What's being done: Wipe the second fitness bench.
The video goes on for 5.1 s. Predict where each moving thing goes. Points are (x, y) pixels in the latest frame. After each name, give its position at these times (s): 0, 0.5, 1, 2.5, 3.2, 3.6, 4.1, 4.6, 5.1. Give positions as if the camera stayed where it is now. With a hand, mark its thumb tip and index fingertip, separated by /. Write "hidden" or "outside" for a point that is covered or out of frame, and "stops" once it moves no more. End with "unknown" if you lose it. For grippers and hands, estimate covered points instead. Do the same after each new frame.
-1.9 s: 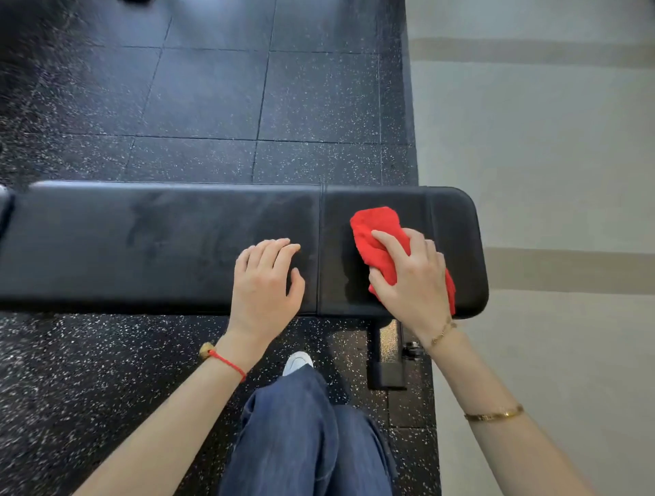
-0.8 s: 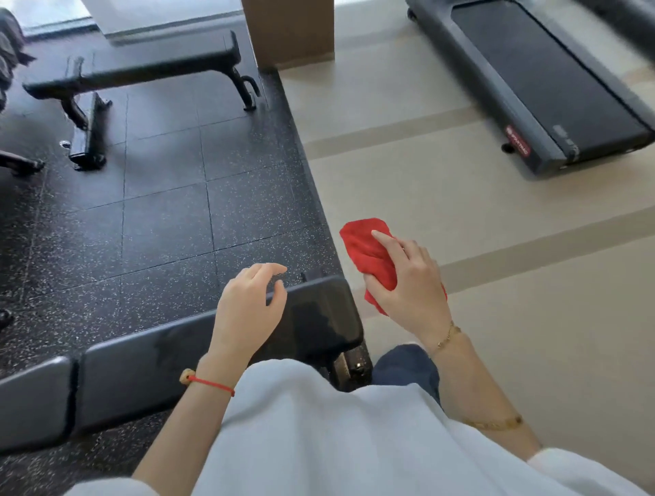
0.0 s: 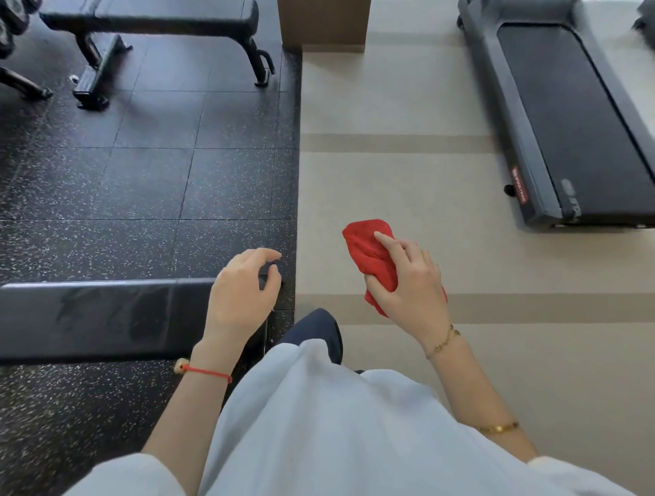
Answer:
red cleaning cloth: (385, 266) (364, 149) (322, 40) outside outside outside outside stops
left hand: (270, 268)/(277, 257) (281, 159)/(286, 152) (255, 53)/(258, 49) outside outside outside (181, 3)/(183, 1) (178, 6)/(179, 4) (174, 5)/(175, 2)
right hand: (370, 275)/(379, 236) (355, 156)/(358, 128) (315, 47)/(316, 24) outside outside outside (200, 1)/outside (197, 2)/outside outside

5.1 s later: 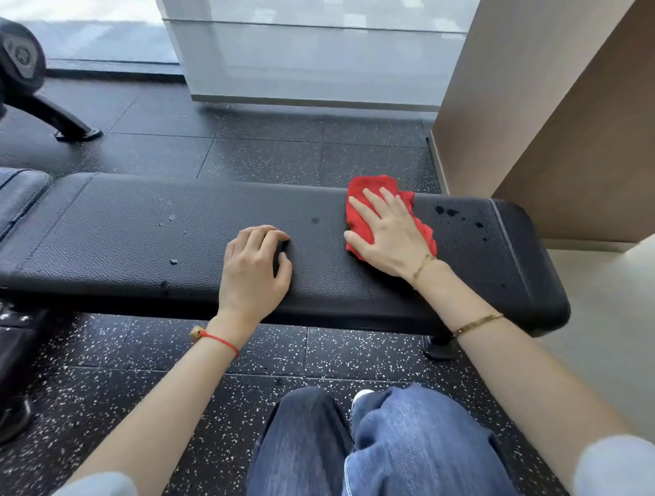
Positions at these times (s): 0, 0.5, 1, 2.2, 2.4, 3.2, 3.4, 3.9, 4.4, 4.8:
red cleaning cloth: (387, 219) (364, 212) (380, 215) (414, 226) (395, 248) (432, 263) (484, 227) (476, 271) (423, 275) (454, 223)
left hand: (280, 256)/(281, 242) (278, 256)/(280, 242) (277, 256)/(278, 242) (330, 255)/(327, 238) stops
right hand: (348, 233)/(354, 197) (330, 224)/(336, 189) (346, 220)/(349, 189) (382, 233)/(384, 202) (371, 265)/(365, 227) (411, 278)/(407, 242) (456, 225)/(462, 201) (451, 281)/(447, 248) (401, 297)/(390, 257) (422, 222)/(424, 197)

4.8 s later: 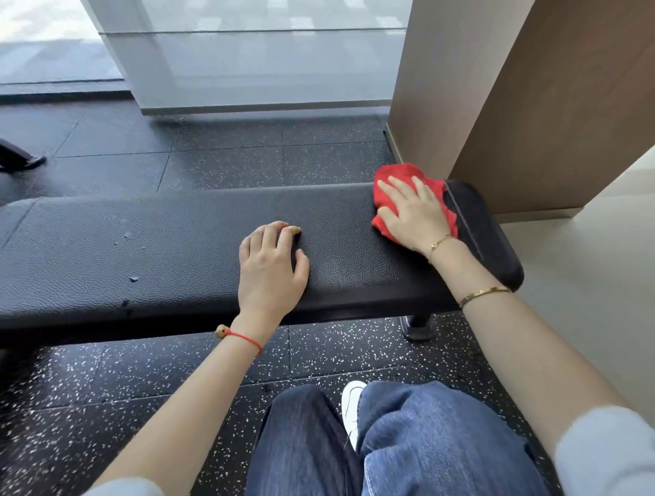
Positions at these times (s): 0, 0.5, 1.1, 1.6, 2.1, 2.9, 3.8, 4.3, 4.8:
red cleaning cloth: (411, 205) (468, 227) (481, 241) (388, 241) (409, 202) (389, 212) (413, 249) (435, 203) (386, 216)
left hand: (296, 252)/(292, 234) (295, 252)/(290, 234) (296, 253)/(291, 235) (295, 253)/(291, 235) (296, 253)/(292, 235) (295, 253)/(290, 235) (296, 252)/(291, 234) (296, 253)/(292, 235) (249, 258)/(242, 239)
right hand: (381, 207)/(381, 183) (441, 230)/(445, 206) (455, 244)/(457, 220) (361, 258)/(351, 228) (378, 202)/(379, 179) (359, 219)/(356, 191) (388, 265)/(382, 235) (408, 202)/(409, 181) (363, 223)/(356, 196)

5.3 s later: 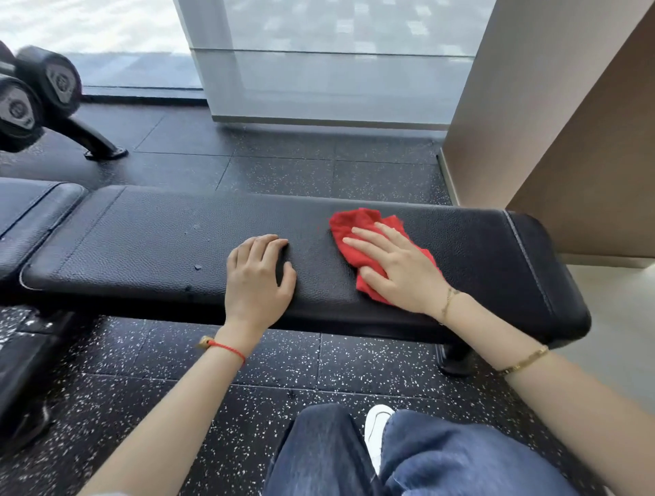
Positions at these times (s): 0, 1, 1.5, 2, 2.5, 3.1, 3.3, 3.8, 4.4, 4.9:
red cleaning cloth: (379, 254) (363, 230) (417, 225) (410, 264) (399, 261) (430, 260) (491, 279) (462, 246) (512, 240) (450, 268)
left hand: (286, 263)/(281, 246) (285, 265)/(280, 248) (282, 263)/(277, 246) (283, 265)/(276, 246) (328, 260)/(328, 240) (346, 268)/(341, 249) (344, 268)/(340, 248) stops
right hand: (363, 268)/(350, 238) (335, 242)/(328, 213) (390, 228)/(390, 203) (391, 279)/(380, 248) (372, 277)/(363, 245) (398, 273)/(394, 241) (460, 287)/(459, 257) (428, 252)/(427, 224) (480, 233)/(487, 212) (431, 278)/(422, 248)

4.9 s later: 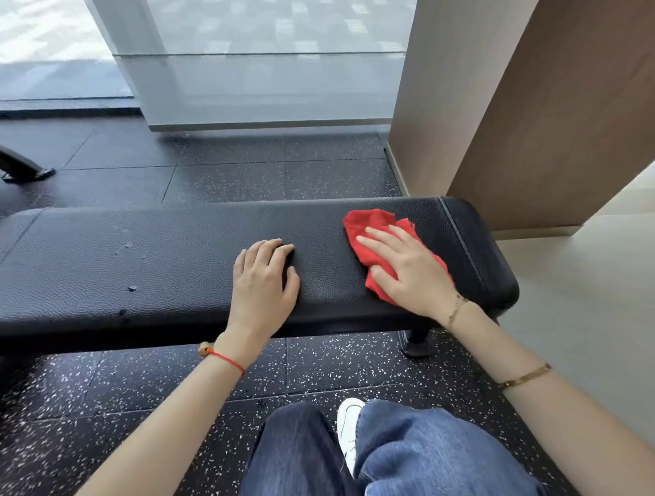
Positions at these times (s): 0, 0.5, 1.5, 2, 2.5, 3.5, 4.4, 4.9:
red cleaning cloth: (391, 256) (313, 266) (273, 232) (175, 246) (127, 250) (159, 266) (115, 246) (176, 215)
left hand: (287, 270)/(285, 251) (228, 273)/(222, 258) (143, 286)/(142, 269) (58, 261)/(57, 243) (35, 273)/(42, 252) (30, 282)/(41, 258) (37, 281)/(42, 258) (34, 278)/(41, 256)
right hand: (374, 268)/(363, 240) (298, 291)/(278, 262) (247, 243)/(238, 218) (166, 272)/(138, 250) (104, 278)/(80, 252) (122, 278)/(132, 246) (82, 263)/(84, 231) (140, 217)/(150, 194)

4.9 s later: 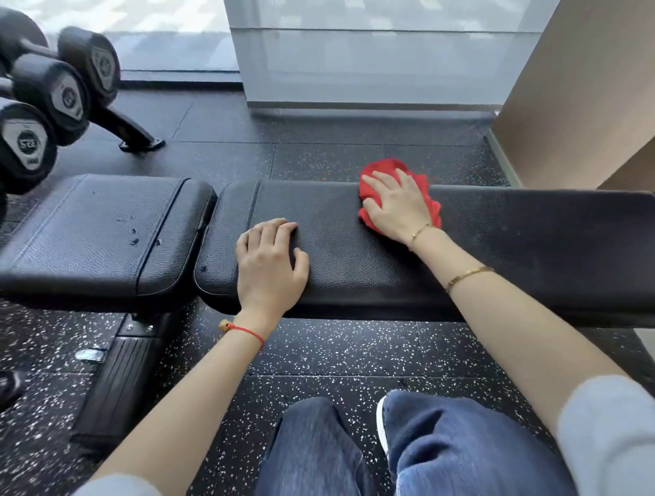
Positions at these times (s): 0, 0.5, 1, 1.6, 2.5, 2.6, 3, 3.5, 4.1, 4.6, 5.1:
red cleaning cloth: (397, 198) (433, 223) (440, 259) (456, 246) (372, 247) (372, 247) (259, 227) (259, 234) (219, 216) (189, 221) (148, 198)
left hand: (296, 249)/(290, 229) (293, 249)/(289, 228) (299, 249)/(300, 232) (350, 249)/(349, 233) (283, 253)/(288, 235) (240, 251)/(245, 233) (131, 260)/(134, 237) (114, 256)/(116, 242) (111, 253)/(119, 244) (116, 249)/(117, 243) (49, 244)/(45, 227)
right hand: (367, 198)/(367, 175) (407, 227)/(404, 201) (416, 268)/(408, 238) (423, 254)/(420, 222) (355, 266)/(338, 234) (352, 264)/(334, 232) (231, 243)/(220, 216) (232, 244)/(225, 216) (192, 232)/(173, 212) (165, 245)/(137, 218) (116, 216)/(96, 194)

